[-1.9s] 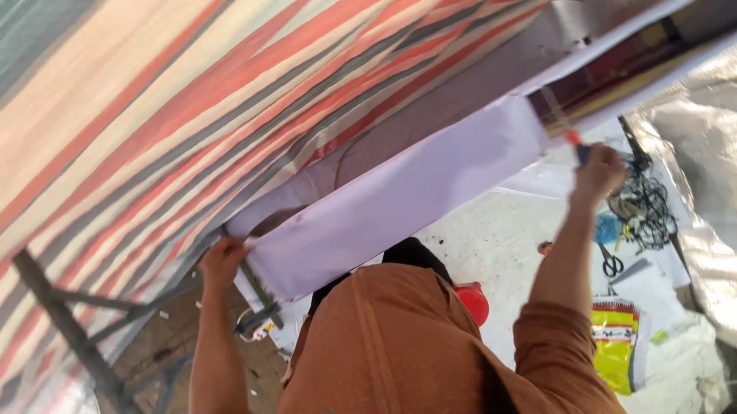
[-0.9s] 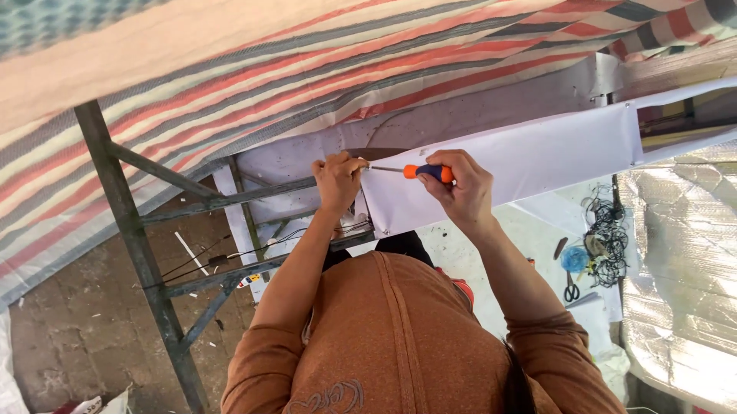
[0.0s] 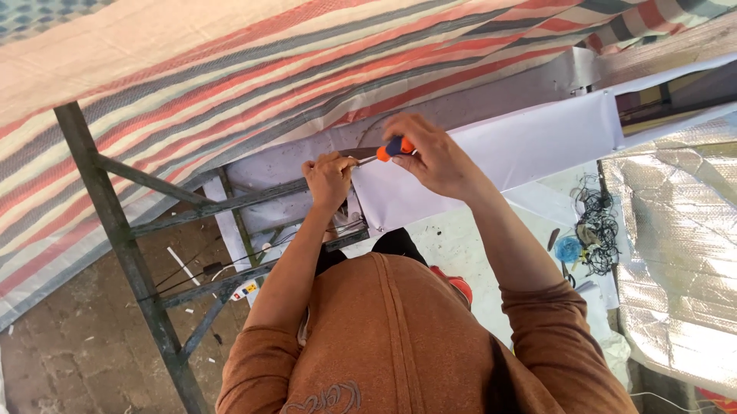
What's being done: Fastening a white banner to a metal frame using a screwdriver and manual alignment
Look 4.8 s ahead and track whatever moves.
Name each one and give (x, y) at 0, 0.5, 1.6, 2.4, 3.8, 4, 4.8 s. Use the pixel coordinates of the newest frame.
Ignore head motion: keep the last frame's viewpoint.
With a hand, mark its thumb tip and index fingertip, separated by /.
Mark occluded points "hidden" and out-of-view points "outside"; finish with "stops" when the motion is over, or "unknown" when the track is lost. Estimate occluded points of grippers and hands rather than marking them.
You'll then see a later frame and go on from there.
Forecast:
orange and blue screwdriver: (385, 153) (385, 162) (402, 147) (411, 152) (389, 157) (391, 158) (401, 158)
right hand: (390, 153)/(387, 135) (385, 164)/(394, 156) (375, 159)/(387, 136) (387, 162)/(392, 141) (385, 164)/(386, 155) (385, 162)/(387, 152) (396, 165)/(396, 157)

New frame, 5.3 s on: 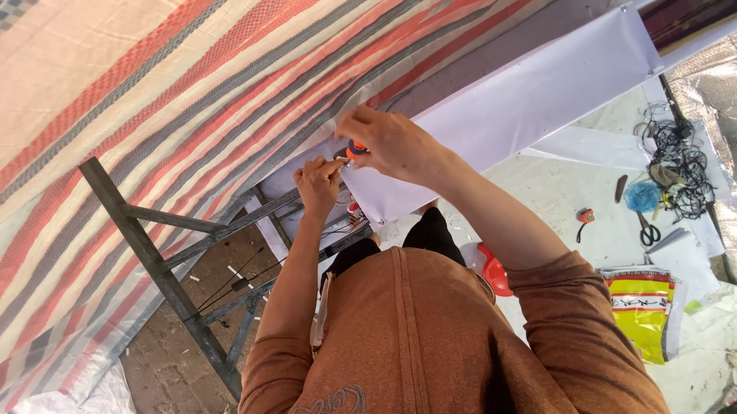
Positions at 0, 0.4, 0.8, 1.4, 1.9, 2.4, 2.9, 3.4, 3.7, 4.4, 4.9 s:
orange and blue screwdriver: (354, 151) (349, 154) (344, 149) (661, 82) (680, 36) (682, 21) (691, 31) stops
white banner: (504, 106) (503, 109) (504, 115) (463, 134) (463, 134) (472, 146) (483, 136) (484, 136) (489, 134) (492, 132) (495, 130)
left hand: (338, 169)/(343, 165) (341, 171)/(342, 164) (341, 169)/(339, 172) (313, 189)/(302, 170) (470, 126)/(467, 116) (427, 148)/(419, 143) (423, 131)/(422, 121) (421, 128)/(423, 124) (415, 132)/(417, 129) (383, 152)/(385, 147) (373, 157)/(373, 155)
right hand: (356, 165)/(341, 140) (352, 167)/(348, 150) (338, 163)/(350, 142) (649, 109)/(672, 79) (694, 51)/(705, 27) (669, 46)/(696, 11) (461, 108)/(457, 99) (449, 115)/(450, 111) (437, 120)/(439, 118) (401, 142)/(404, 138) (396, 144)/(399, 141)

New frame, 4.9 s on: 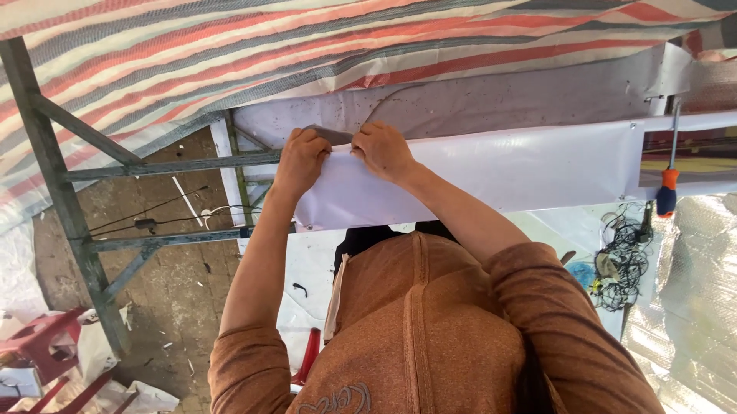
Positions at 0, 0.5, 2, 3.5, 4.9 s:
white banner: (463, 175) (464, 173) (466, 172) (441, 181) (440, 182)
left hand: (327, 154)/(327, 153) (317, 152)/(315, 152) (354, 152)/(355, 148) (445, 141)/(446, 140) (465, 139)/(468, 138)
right hand: (355, 151)/(360, 149) (354, 147)/(358, 147) (379, 147)/(388, 145) (506, 138)/(513, 136) (535, 136)/(547, 132)

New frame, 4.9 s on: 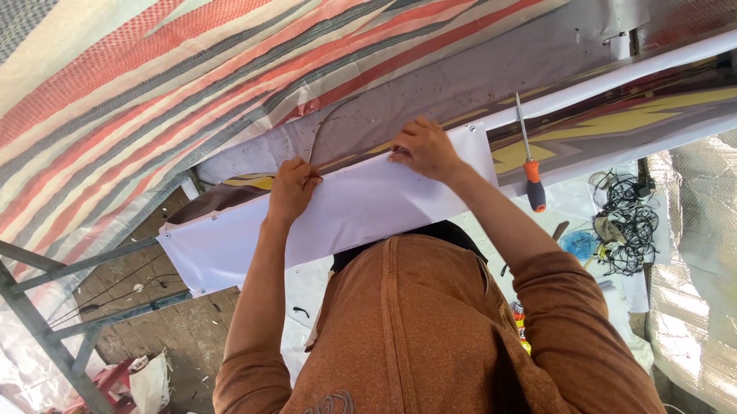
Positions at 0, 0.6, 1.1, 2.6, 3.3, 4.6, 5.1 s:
white banner: (336, 210) (335, 214) (333, 213) (323, 218) (317, 218) (325, 214) (325, 214)
left hand: (316, 178)/(318, 177) (318, 177)/(321, 175) (293, 192)/(292, 187) (237, 210)/(235, 208) (214, 217)/(210, 215) (212, 217)/(212, 211) (226, 211)/(224, 203)
right hand: (388, 157)/(398, 150) (342, 170)/(351, 165) (327, 174)/(333, 170) (272, 198)/(274, 196) (251, 203)/(254, 200) (249, 200)/(250, 199) (300, 185)/(305, 184)

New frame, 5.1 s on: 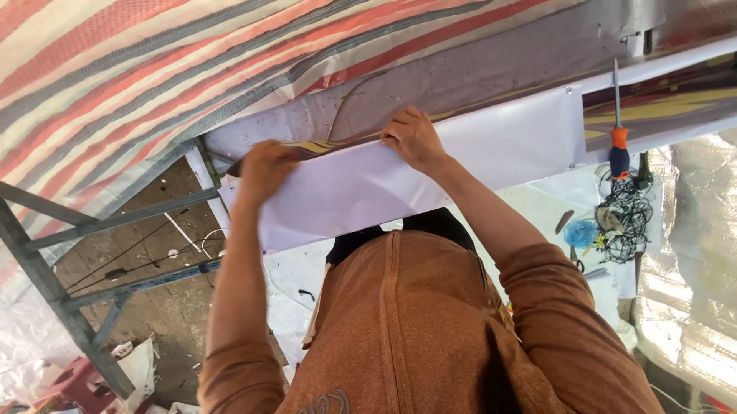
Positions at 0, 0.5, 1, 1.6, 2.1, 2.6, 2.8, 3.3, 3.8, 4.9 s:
white banner: (405, 173) (403, 175) (406, 174) (418, 169) (424, 165) (433, 163) (431, 165) (424, 167) (426, 159) (399, 171)
left hand: (299, 164)/(298, 155) (361, 148)/(360, 146) (362, 148)/(360, 145) (411, 137)/(410, 134) (408, 135)/(408, 131) (432, 126)/(430, 123) (430, 126)/(428, 123) (429, 128)/(426, 124) (430, 124)/(432, 121) (385, 140)/(381, 137)
right hand: (379, 142)/(386, 140) (417, 135)/(421, 129) (438, 127)/(444, 124) (462, 119)/(468, 113) (466, 114)/(474, 113) (464, 116)/(474, 111) (462, 115)/(468, 112) (434, 112)/(441, 111) (503, 96)/(507, 97) (400, 138)/(405, 137)

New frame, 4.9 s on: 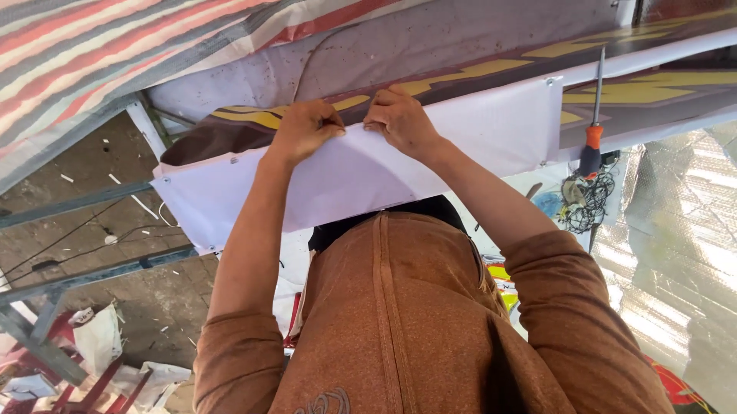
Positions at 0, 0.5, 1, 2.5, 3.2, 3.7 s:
white banner: (363, 164) (358, 168) (359, 170) (370, 165) (376, 158) (377, 160)
left hand: (346, 131)/(342, 126) (296, 147)/(292, 143) (257, 157)/(255, 150) (258, 150)/(260, 143) (258, 148)/(268, 142) (344, 128)/(344, 126)
right hand: (365, 126)/(371, 125) (339, 134)/(343, 131) (321, 138)/(326, 136) (316, 135)/(319, 134) (379, 111)/(385, 115) (374, 114)/(387, 122)

